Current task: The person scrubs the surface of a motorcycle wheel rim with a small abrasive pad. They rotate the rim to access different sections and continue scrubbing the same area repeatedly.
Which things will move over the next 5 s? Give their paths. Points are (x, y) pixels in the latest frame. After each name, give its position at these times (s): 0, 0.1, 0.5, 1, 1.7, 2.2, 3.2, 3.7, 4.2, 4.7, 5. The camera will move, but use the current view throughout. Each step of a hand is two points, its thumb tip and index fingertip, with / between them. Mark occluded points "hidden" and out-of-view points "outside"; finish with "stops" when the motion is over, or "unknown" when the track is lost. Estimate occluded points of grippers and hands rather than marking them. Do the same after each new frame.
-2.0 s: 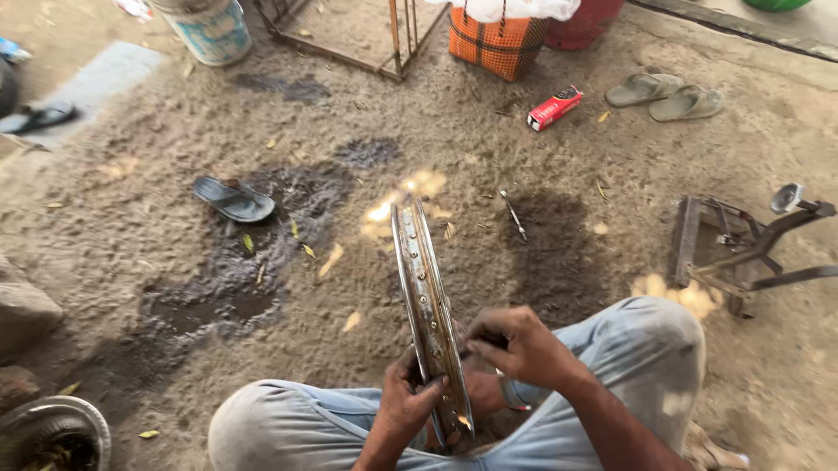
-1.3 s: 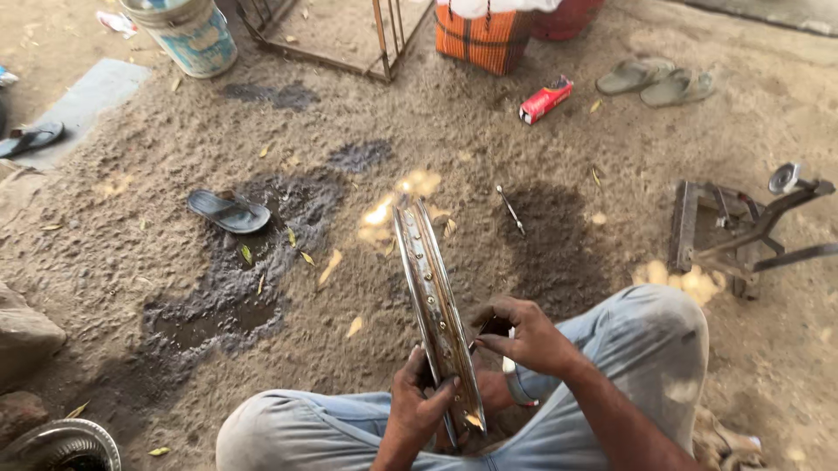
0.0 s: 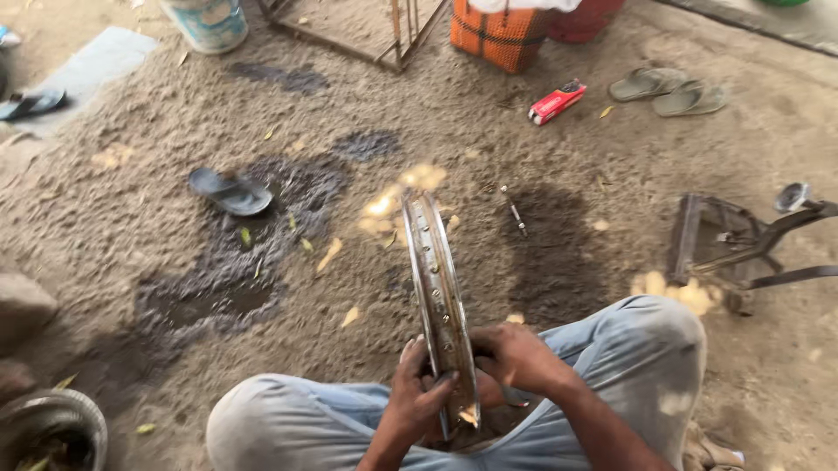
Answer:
chrome spoked motorcycle wheel rim: (441, 311) (441, 310) (442, 311) (443, 311) (445, 311) (438, 311) (419, 306) (422, 309) (418, 309) (442, 297) (428, 307)
left hand: (454, 375)/(445, 346) (453, 376)/(445, 343) (455, 374)/(448, 349) (453, 375)/(451, 351) (455, 374)/(443, 358) (451, 371)/(446, 347) (422, 343)/(430, 341) (427, 343)/(434, 339) (424, 345)/(432, 341) (451, 331)/(443, 319) (438, 339)/(438, 333)
right hand: (475, 376)/(464, 354) (486, 360)/(481, 345) (468, 368)/(460, 356) (469, 392)/(455, 362) (482, 357)/(470, 344) outside (446, 351)/(449, 345) (449, 339)/(447, 336) (458, 329)/(459, 338) (457, 287)/(448, 285) (465, 351)/(467, 364)

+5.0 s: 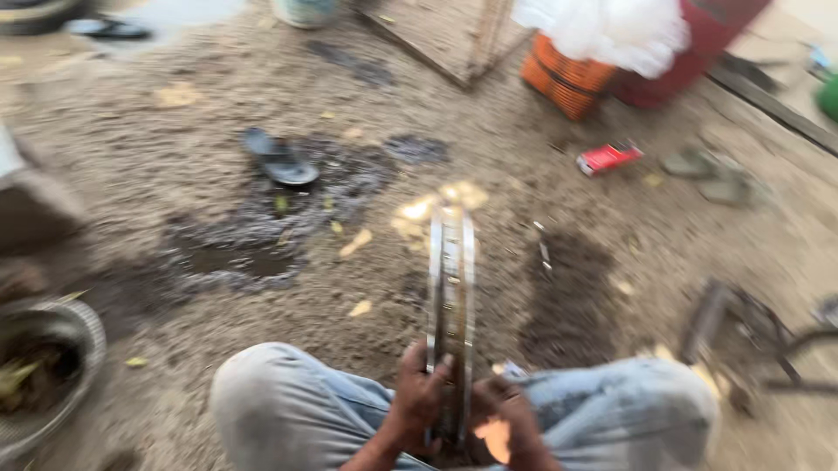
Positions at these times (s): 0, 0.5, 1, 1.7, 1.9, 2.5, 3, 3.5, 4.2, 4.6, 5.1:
chrome spoked motorcycle wheel rim: (452, 324) (457, 320) (444, 323) (441, 326) (449, 327) (444, 325) (444, 325) (452, 326) (433, 322) (447, 328) (448, 326)
left hand: (454, 359)/(454, 352) (454, 360)/(459, 358) (441, 367)/(450, 360) (441, 364)/(449, 352) (448, 364)/(452, 353) (441, 365)/(448, 357) (441, 361)/(449, 351) (451, 359)/(457, 361) (434, 355)/(445, 361) (447, 366)/(456, 337) (447, 369)/(442, 349)
right hand: (475, 377)/(474, 391) (473, 321)/(468, 321) (465, 395)/(469, 408) (466, 383)/(466, 389) (476, 368)/(476, 377) (467, 388)/(471, 401) (470, 331)/(466, 334) (494, 341)/(489, 305) (459, 409)/(464, 390) (459, 401)/(452, 380) (481, 375)/(478, 377)

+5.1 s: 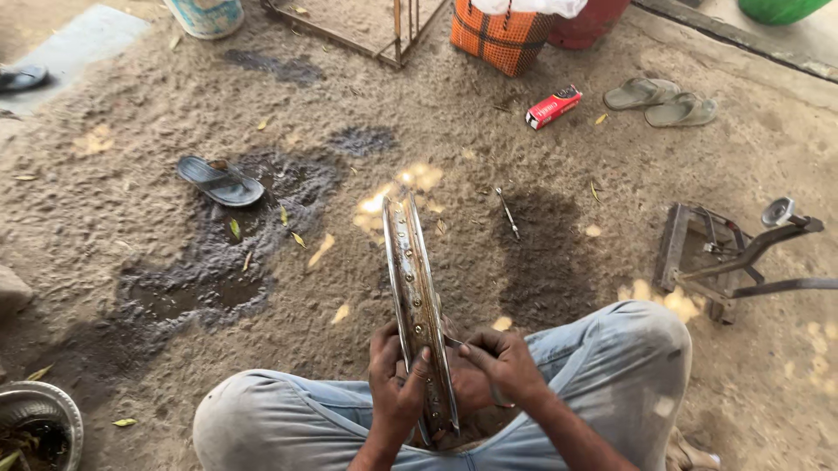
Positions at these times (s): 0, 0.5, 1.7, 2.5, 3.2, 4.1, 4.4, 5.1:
chrome spoked motorcycle wheel rim: (418, 311) (428, 315) (419, 314) (416, 311) (434, 319) (415, 312) (418, 313) (425, 313)
left hand: (425, 353)/(417, 335) (434, 348)/(437, 338) (424, 353)/(431, 344) (425, 347)/(431, 328) (442, 343)/(436, 329) (421, 346)/(431, 333) (425, 347)/(432, 338) (433, 354)/(433, 337)
right hand: (462, 349)/(461, 352) (466, 349)/(472, 346) (472, 330)/(476, 351) (429, 283)/(433, 296) (481, 328)/(493, 342) (462, 358)/(469, 376) (466, 365)/(482, 382) (471, 309)/(475, 335)

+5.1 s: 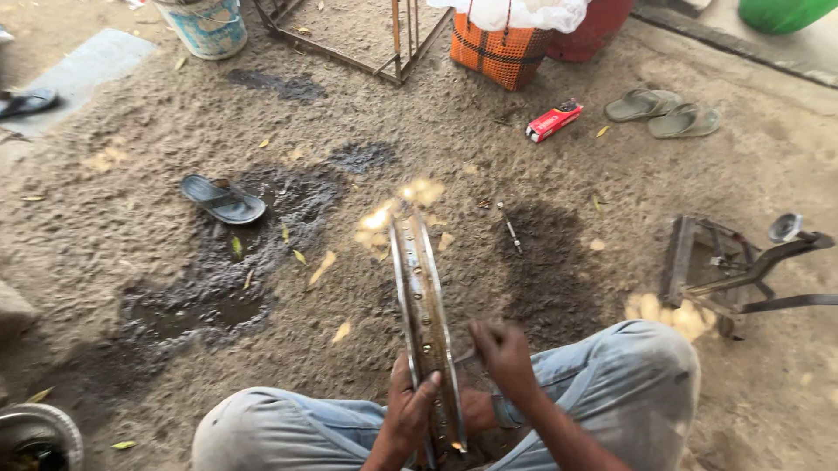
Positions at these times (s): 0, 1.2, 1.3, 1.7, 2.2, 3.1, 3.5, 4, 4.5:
chrome spoked motorcycle wheel rim: (426, 332) (428, 323) (430, 325) (427, 326) (423, 327) (438, 319) (439, 318) (436, 316) (443, 313)
left hand: (434, 375)/(435, 357) (443, 366)/(439, 352) (440, 366)/(435, 350) (434, 361)/(431, 340) (433, 365)/(434, 351) (451, 381)/(428, 350) (460, 376)/(441, 347) (462, 379)/(454, 362) (462, 379)/(451, 361)
right hand: (473, 328)/(477, 354) (483, 388)/(493, 401) (493, 365)/(498, 379) (448, 297)/(452, 309) (456, 421)/(445, 405) (481, 373)/(468, 355) (485, 356)/(478, 342) (502, 366)/(499, 359) (497, 350)/(492, 335)

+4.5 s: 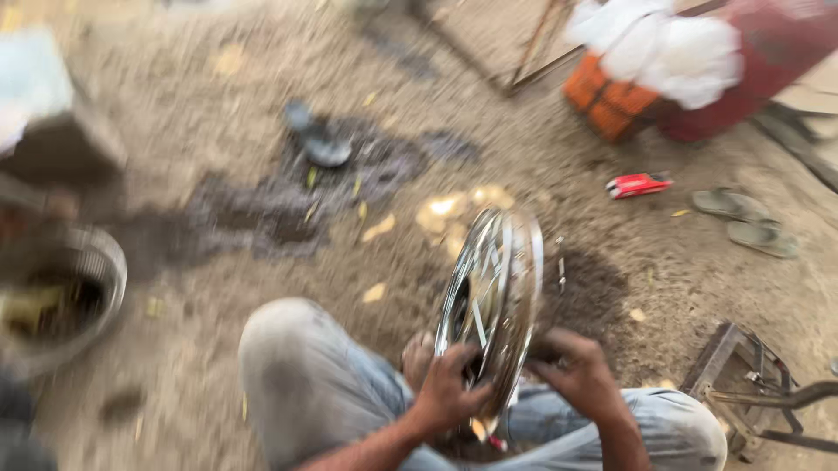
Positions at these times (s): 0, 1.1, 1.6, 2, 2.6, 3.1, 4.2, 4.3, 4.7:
left hand: (490, 382)/(482, 361) (491, 382)/(485, 359) (497, 377)/(488, 356) (489, 382)/(487, 360) (493, 378)/(487, 353) (496, 379)/(487, 351) (488, 404)/(481, 359) stops
right hand: (531, 369)/(531, 354) (521, 388)/(518, 375) (532, 376)/(531, 369) (540, 367)/(540, 354) (523, 372)/(522, 366) (523, 370)/(514, 357) (512, 394)/(517, 392) (508, 395)/(507, 389) (513, 389)/(517, 383)

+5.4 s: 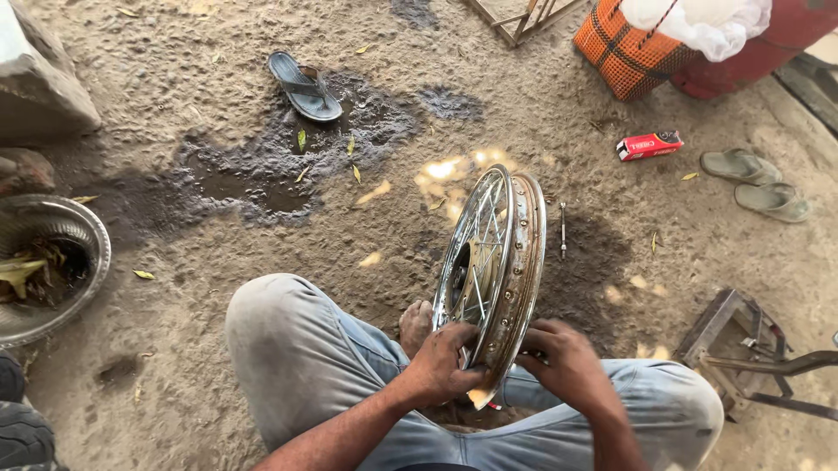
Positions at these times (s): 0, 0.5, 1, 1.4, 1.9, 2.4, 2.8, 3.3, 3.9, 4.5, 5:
left hand: (485, 375)/(479, 338) (488, 375)/(482, 335) (486, 372)/(483, 330) (491, 376)/(490, 351) (489, 374)/(491, 349) (492, 375)/(491, 354) (491, 359)/(496, 354) (495, 347)/(480, 307) (496, 334)/(487, 329) (503, 333)/(492, 328) (495, 327)/(481, 314)
right hand: (520, 358)/(513, 343) (515, 365)/(507, 352) (511, 362)/(506, 351) (496, 368)/(481, 346) (493, 376)/(483, 359) (497, 376)/(484, 354) (507, 364)/(504, 348) (500, 335)/(503, 342) (533, 284)/(524, 287) (528, 298)/(523, 298) (523, 319)/(514, 332)

